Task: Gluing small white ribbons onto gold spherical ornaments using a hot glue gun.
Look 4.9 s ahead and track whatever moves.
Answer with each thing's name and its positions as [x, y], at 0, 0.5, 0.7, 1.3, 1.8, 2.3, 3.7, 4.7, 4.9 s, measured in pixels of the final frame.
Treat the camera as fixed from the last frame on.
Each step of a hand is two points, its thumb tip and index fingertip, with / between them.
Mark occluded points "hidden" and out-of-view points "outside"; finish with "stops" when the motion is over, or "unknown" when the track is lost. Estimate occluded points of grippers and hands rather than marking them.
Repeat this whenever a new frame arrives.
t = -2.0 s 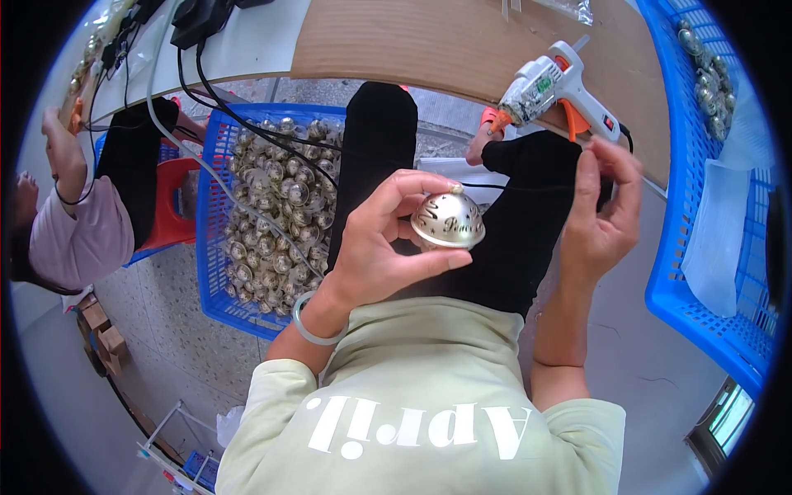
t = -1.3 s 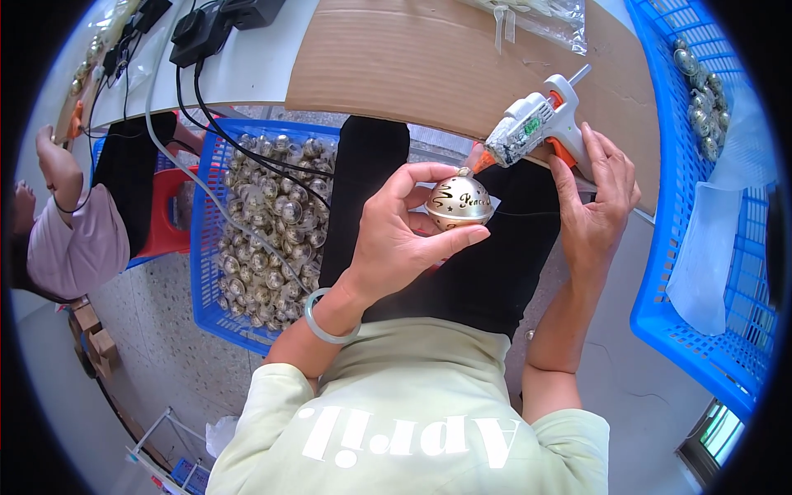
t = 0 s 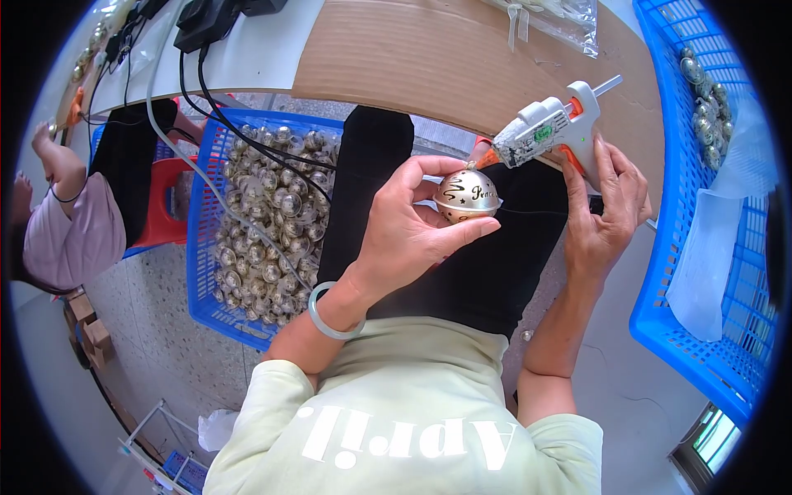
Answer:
gold spherical bell ornament: [467, 198] [466, 196] [466, 196] [460, 199] [455, 197] [305, 222] [311, 273] [283, 259] [325, 276]
sheer white ribbon bow: hidden hidden hidden hidden hidden hidden hidden [268, 44] [364, 350]
sheer white ribbon bow: hidden hidden hidden hidden hidden hidden [373, 37] [417, 75] [417, 75]
left hand: [489, 224]/[460, 167] [488, 223]/[459, 166] [488, 222]/[457, 166] [484, 225]/[454, 170] [474, 234]/[447, 168] [300, 243]/[306, 183] [318, 303]/[307, 235] [314, 300]/[270, 223] [354, 315]/[311, 244]
right hand: [565, 168]/[594, 137] [566, 169]/[592, 139] [567, 170]/[592, 140] [568, 168]/[591, 138] [567, 166]/[592, 133] [572, 146]/[595, 98] [333, 6]/outside [269, 89]/outside [357, 346]/[354, 253]

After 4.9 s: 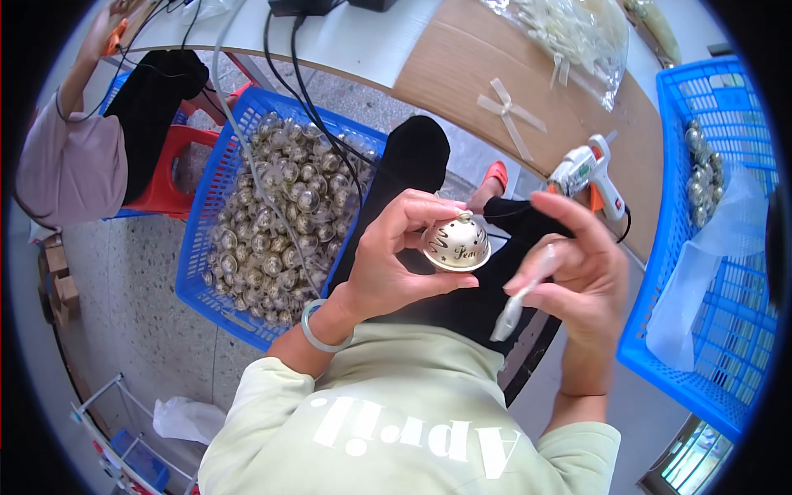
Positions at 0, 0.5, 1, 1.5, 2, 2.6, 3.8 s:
gold spherical bell ornament: [455, 243] [491, 271] [489, 269] [483, 263] [483, 265] [478, 263] [351, 212]
sheer white ribbon bow: [526, 288] [513, 266] [504, 258] [495, 249] [495, 249] [489, 246] [347, 197]
left hand: [469, 282]/[456, 212] [496, 299]/[496, 246] [496, 299]/[496, 247] [489, 291]/[489, 239] [490, 291]/[490, 240] [486, 289]/[486, 239] [366, 234]/[306, 184]
right hand: [520, 286]/[529, 216] [518, 278]/[522, 267] [510, 267]/[513, 258] [529, 279]/[517, 266] [521, 274]/[503, 258] [515, 270]/[498, 253] [634, 232]/[652, 213]

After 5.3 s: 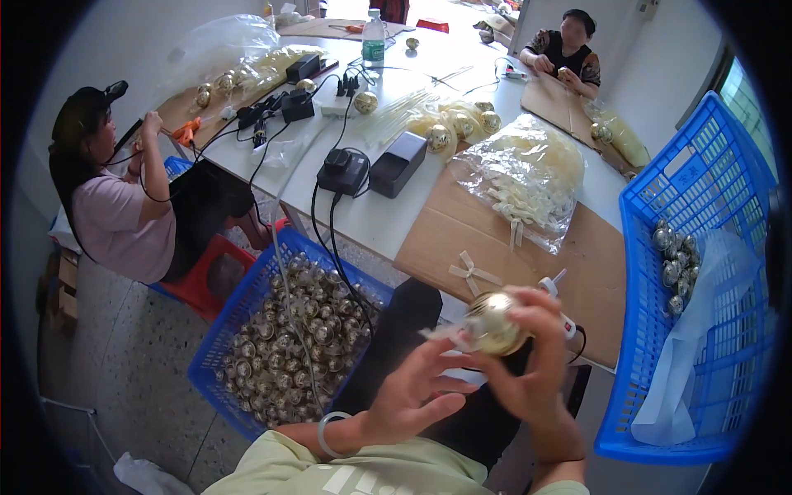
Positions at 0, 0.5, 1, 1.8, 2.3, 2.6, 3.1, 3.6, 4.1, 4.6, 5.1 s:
gold spherical bell ornament: [495, 324] [414, 341] [418, 350] [408, 359] [405, 367] [408, 363] [405, 359] [415, 353] [427, 365] [425, 369] [425, 381]
left hand: [456, 390]/[455, 328] [426, 357]/[410, 316] [424, 371]/[420, 329] [401, 363]/[416, 331] [407, 381]/[415, 349] [411, 382]/[412, 346] [408, 380]/[414, 338] [420, 375]/[422, 342] [427, 382]/[432, 353] [425, 393]/[434, 360] [424, 403]/[432, 368]
right hand: [484, 339]/[523, 301] [428, 364]/[431, 344] [435, 360]/[434, 353] [441, 371]/[446, 364] [437, 371]/[446, 364] [445, 358]/[452, 351] [440, 365]/[439, 355] [447, 361]/[450, 353] [468, 350]/[469, 343] [471, 351]/[474, 344] [466, 347]/[465, 342]

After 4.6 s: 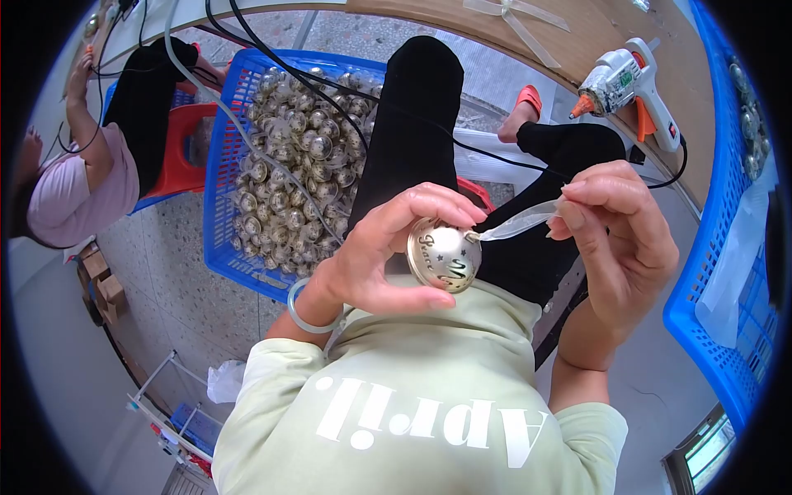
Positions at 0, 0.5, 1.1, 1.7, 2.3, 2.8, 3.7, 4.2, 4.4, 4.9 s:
white and orange hot glue gun: [622, 78] [622, 78] [622, 78] [638, 74] [634, 74] [633, 77] [634, 77] [633, 74] [634, 78] [610, 84]
gold spherical bell ornament: [443, 255] [446, 267] [496, 257] [562, 150] [576, 132] [569, 134] [569, 129] [568, 141] [548, 166] [436, 159]
left hand: [449, 307]/[464, 219] [449, 317]/[462, 236] [501, 313]/[523, 228] [585, 184]/[560, 113] [602, 161]/[570, 96] [593, 165]/[563, 98] [599, 160]/[564, 99] [595, 184]/[567, 108] [569, 210]/[545, 124] [463, 189]/[425, 118]
right hand: [559, 206]/[571, 190] [537, 179]/[534, 164] [508, 166]/[501, 165] [660, 113]/[679, 85] [651, 104]/[670, 79] [650, 109]/[670, 87] [650, 111]/[672, 87] [655, 109]/[674, 81] [661, 111]/[677, 80] outside

